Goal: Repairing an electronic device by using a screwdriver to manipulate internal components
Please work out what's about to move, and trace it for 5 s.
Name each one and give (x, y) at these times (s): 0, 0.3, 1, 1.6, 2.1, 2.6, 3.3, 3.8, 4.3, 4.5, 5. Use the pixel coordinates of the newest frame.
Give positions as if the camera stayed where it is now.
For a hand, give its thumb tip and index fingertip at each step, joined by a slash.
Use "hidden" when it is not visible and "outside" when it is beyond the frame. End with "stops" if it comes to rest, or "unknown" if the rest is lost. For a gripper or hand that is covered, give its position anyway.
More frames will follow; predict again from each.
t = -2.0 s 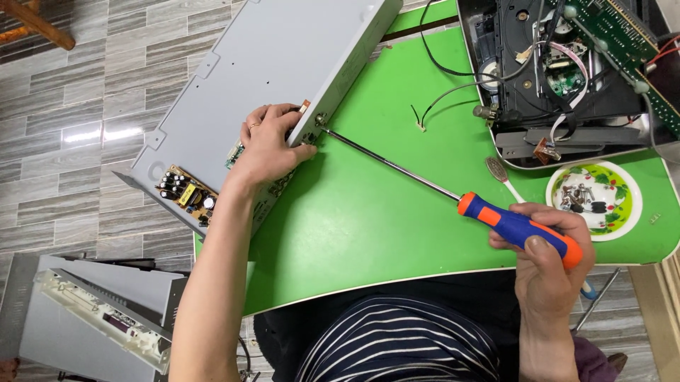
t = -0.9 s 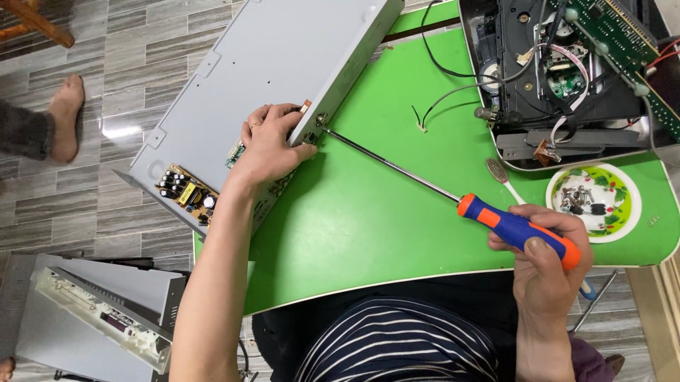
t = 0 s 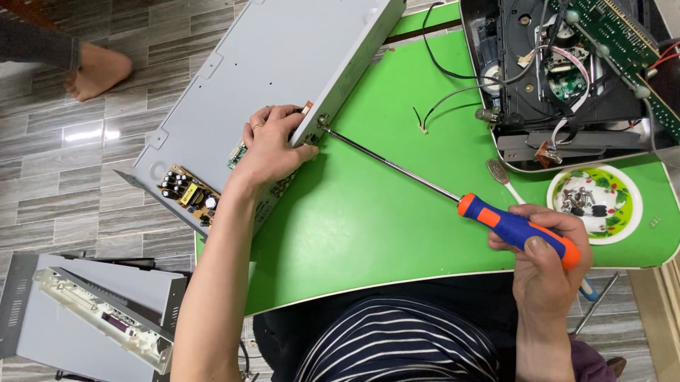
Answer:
blue and orange screwdriver: (470, 207) (470, 207) (461, 211) (461, 214) (462, 214) (460, 217) (454, 224) (459, 225) (474, 224) (477, 220) (479, 211)
right hand: (531, 241)/(540, 216) (531, 240)/(540, 215) (545, 273)/(519, 220) (524, 246)/(511, 225) (516, 264)/(529, 216) (488, 269)/(502, 227) (475, 263)/(478, 231) (481, 265)/(484, 232) (493, 267)/(503, 233) (493, 263)/(505, 230) (491, 254)/(507, 221)

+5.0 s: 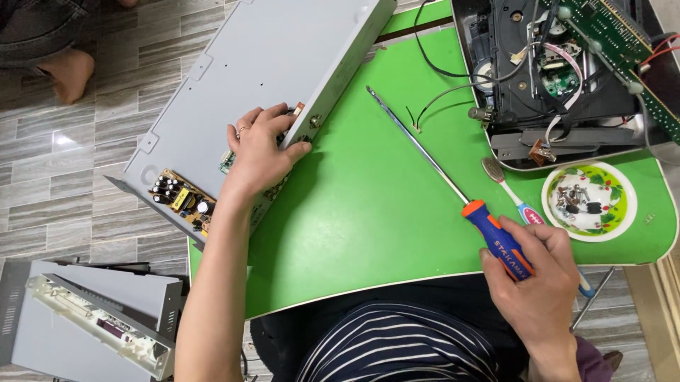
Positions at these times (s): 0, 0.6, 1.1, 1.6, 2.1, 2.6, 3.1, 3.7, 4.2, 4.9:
blue and orange screwdriver: (476, 212) (473, 203) (472, 210) (455, 228) (454, 225) (453, 225) (453, 225) (458, 213) (462, 199) (455, 206)
right hand: (488, 256)/(504, 223) (480, 244)/(500, 214) (483, 254)/(498, 222) (478, 271)/(480, 233) (477, 268)/(479, 233) (475, 267)/(478, 232) (476, 268)/(479, 233) (502, 237)/(521, 222) (518, 249)/(565, 222) (552, 271)/(539, 224)

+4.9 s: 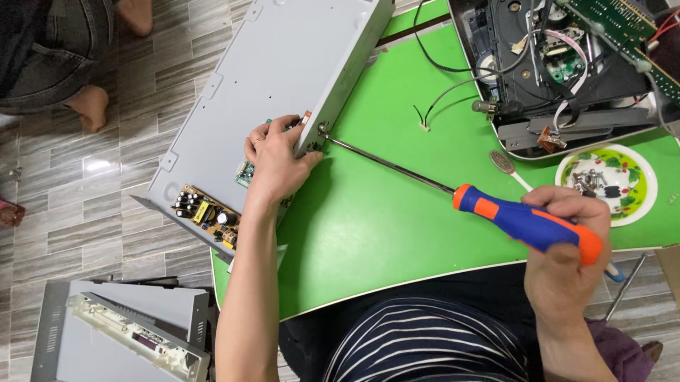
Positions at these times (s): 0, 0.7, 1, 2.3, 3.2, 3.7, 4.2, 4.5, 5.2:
blue and orange screwdriver: (465, 198) (480, 186) (481, 187) (484, 192) (477, 202) (475, 206) (473, 207) (473, 209) (478, 204)
right hand: (569, 255)/(554, 209) (558, 226)/(572, 187) (587, 205)/(565, 191) (573, 230)/(566, 197) (535, 248)/(555, 207) (532, 256)/(552, 210) (526, 255)/(541, 214) (526, 261)/(537, 223) (541, 246)/(546, 216)

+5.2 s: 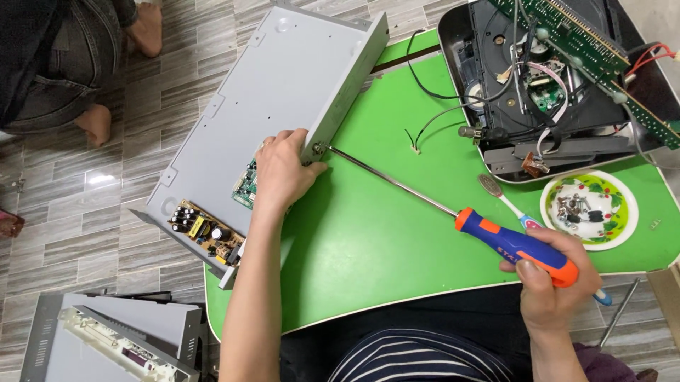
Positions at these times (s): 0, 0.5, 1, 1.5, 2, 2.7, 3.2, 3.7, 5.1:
blue and orange screwdriver: (467, 221) (464, 222) (465, 221) (470, 211) (474, 211) (480, 215) (495, 234) outside (467, 248)
left hand: (322, 170)/(308, 149) (318, 158)/(303, 155) (318, 157)/(305, 155) (318, 158)/(307, 150) (316, 157)/(307, 152) (318, 159)/(306, 111) (311, 153)/(324, 135) (570, 194)/(574, 189) (314, 175)/(305, 163)
right hand: (528, 262)/(533, 233) (524, 262)/(530, 233) (525, 261)/(533, 231) (535, 250)/(540, 222) (542, 247)/(548, 224) (553, 252)/(559, 226) (592, 279)/(596, 248) outside (483, 283)/(486, 249)

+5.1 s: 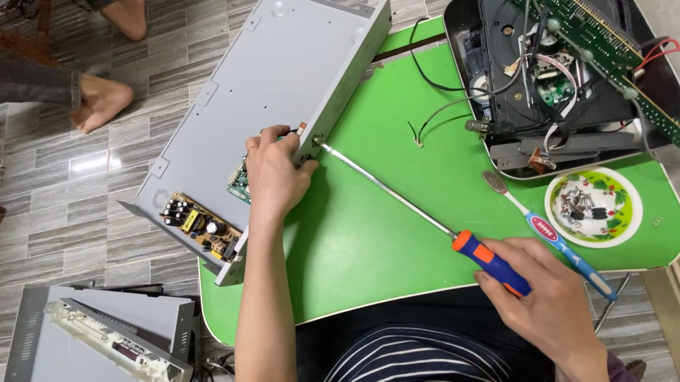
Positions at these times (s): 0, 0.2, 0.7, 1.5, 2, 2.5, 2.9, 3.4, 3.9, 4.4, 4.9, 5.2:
blue and orange screwdriver: (465, 243) (461, 240) (459, 238) (458, 237) (458, 238) (458, 239) (459, 239) (458, 239) (458, 238) (457, 238) (459, 232) (461, 229)
right hand: (481, 278)/(485, 244) (477, 275)/(479, 243) (477, 274)/(476, 241) (477, 272)/(477, 241) (477, 273)/(475, 241) (477, 273)/(477, 241) (478, 272)/(476, 243) (479, 273)/(476, 243) (477, 273)/(476, 244) (476, 273)/(475, 243) (485, 260)/(481, 246) (488, 251)/(511, 269)

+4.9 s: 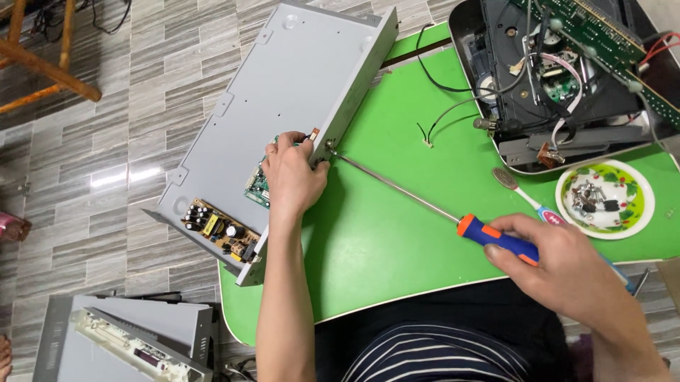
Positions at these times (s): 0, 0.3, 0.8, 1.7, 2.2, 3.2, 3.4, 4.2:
right hand: (497, 254)/(493, 240) (499, 244)/(523, 262) (509, 267)/(495, 233) (521, 275)/(528, 244) (545, 264)/(518, 235) (554, 250)/(518, 231) (521, 268)/(520, 230) (560, 265)/(534, 230)

